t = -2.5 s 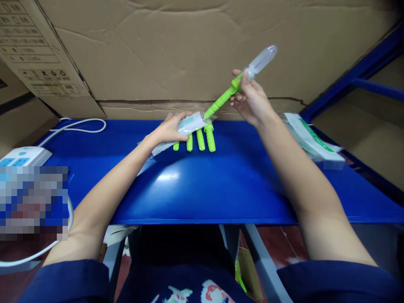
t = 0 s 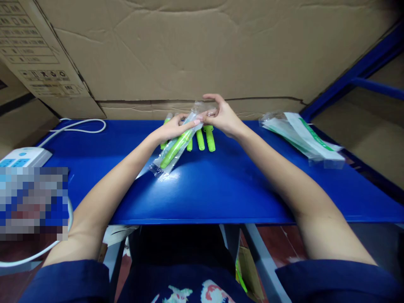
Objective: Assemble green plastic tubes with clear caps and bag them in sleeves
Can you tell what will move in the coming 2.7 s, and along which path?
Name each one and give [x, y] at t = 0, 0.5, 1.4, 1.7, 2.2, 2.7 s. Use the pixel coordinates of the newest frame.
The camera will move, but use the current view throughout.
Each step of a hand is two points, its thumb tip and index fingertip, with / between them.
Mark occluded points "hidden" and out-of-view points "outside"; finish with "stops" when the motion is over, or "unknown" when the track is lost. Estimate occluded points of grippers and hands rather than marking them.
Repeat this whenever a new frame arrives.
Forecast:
green tube with clear cap: [182, 139] [188, 141] [192, 145] [190, 146] [195, 144] [196, 145]
clear plastic sleeve with white insert: [179, 143] [186, 147] [192, 152] [192, 153] [197, 151] [198, 152]
left hand: [200, 123]/[195, 120] [198, 120]/[198, 118] [191, 115]/[193, 118] [186, 117]/[189, 117] [190, 118]/[191, 111] [191, 117]/[191, 113]
right hand: [191, 118]/[199, 102] [193, 112]/[198, 110] [191, 122]/[199, 123] [191, 123]/[194, 115] [195, 119]/[194, 113] [194, 121]/[200, 120]

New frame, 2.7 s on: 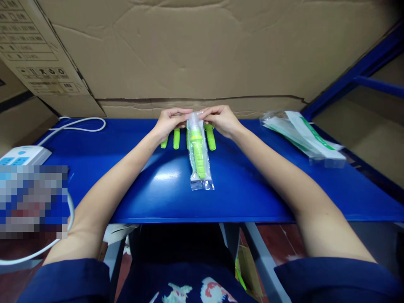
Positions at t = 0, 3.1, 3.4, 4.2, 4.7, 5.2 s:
green tube with clear cap: [197, 144] [197, 142] [196, 142] [202, 142] [215, 135] [236, 136]
clear plastic sleeve with white insert: [198, 151] [196, 149] [196, 149] [203, 149] [214, 140] [237, 141]
right hand: [195, 120]/[200, 118] [193, 104]/[198, 125] [194, 105]/[199, 125] [195, 102]/[195, 120] [209, 103]/[216, 110] [227, 114]/[231, 118]

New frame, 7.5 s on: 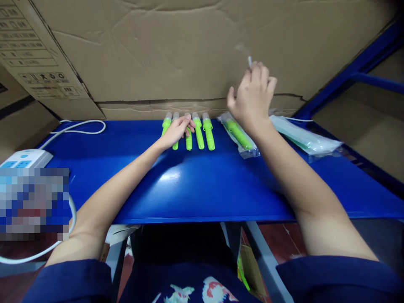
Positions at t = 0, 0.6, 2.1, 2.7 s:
green tube with clear cap: [208, 130] [208, 130] [210, 131] [225, 90]
clear plastic sleeve with white insert: [249, 62] [201, 119] [191, 143] [191, 149]
left hand: [193, 111]/[194, 127] [184, 100]/[190, 117] [191, 115]/[187, 123] [195, 121]/[189, 127]
right hand: [232, 90]/[243, 70] [205, 104]/[201, 84] [205, 128]/[210, 118] [217, 88]/[238, 67]

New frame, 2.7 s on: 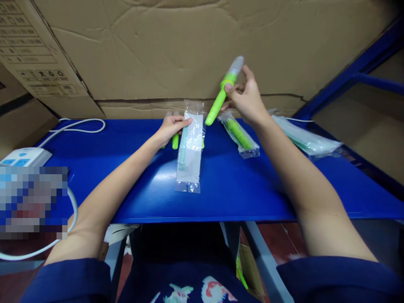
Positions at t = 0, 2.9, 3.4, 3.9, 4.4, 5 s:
green tube with clear cap: [225, 89] [194, 132] [190, 136] [190, 149] [186, 150] [186, 150]
left hand: [195, 120]/[189, 126] [203, 125]/[195, 133] [198, 117]/[197, 127] [197, 116]/[195, 126] [192, 118]/[192, 123] [189, 106]/[190, 121]
right hand: [218, 87]/[239, 66] [196, 107]/[198, 101] [195, 102]/[195, 110] [190, 107]/[191, 119] [191, 112]/[189, 108] [187, 120]/[192, 121]

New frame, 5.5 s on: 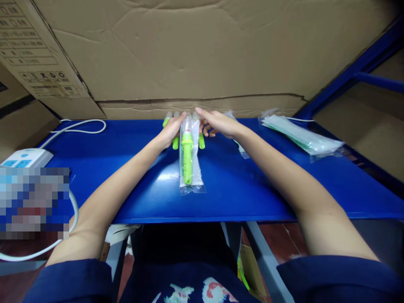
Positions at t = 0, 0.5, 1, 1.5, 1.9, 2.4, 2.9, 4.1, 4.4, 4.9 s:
left hand: [190, 108]/[189, 121] [187, 101]/[192, 121] [190, 101]/[197, 121] [202, 118]/[196, 129] [202, 117]/[195, 128] [194, 119]/[191, 124] [193, 123]/[189, 126] [197, 129]/[197, 126] [196, 115]/[199, 126] [192, 121]/[198, 124]
right hand: [191, 107]/[200, 125] [198, 123]/[195, 115] [196, 123]/[200, 116] [199, 111]/[204, 112] [194, 103]/[204, 108] [190, 118]/[195, 117] [192, 125]/[193, 121] [196, 130]/[198, 127] [198, 133]/[200, 129] [192, 118]/[202, 127]

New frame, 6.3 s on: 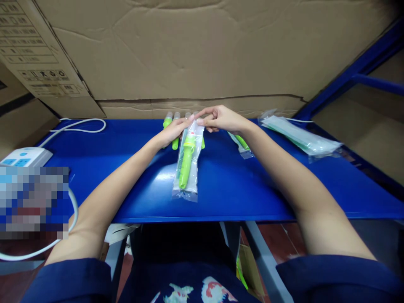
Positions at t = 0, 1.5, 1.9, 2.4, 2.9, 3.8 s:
green tube with clear cap: [188, 153] [190, 152] [188, 152] [208, 136] [212, 133] [208, 135]
clear plastic sleeve with white insert: [188, 158] [190, 157] [188, 156] [208, 140] [213, 136] [211, 139]
left hand: [195, 114]/[193, 127] [196, 108]/[197, 128] [192, 107]/[190, 130] [186, 102]/[185, 125] [189, 113]/[187, 128] [188, 115]/[187, 129]
right hand: [192, 125]/[193, 122] [196, 118]/[204, 128] [191, 120]/[202, 130] [212, 102]/[216, 111] [212, 121]/[218, 106] [211, 129]/[212, 116]

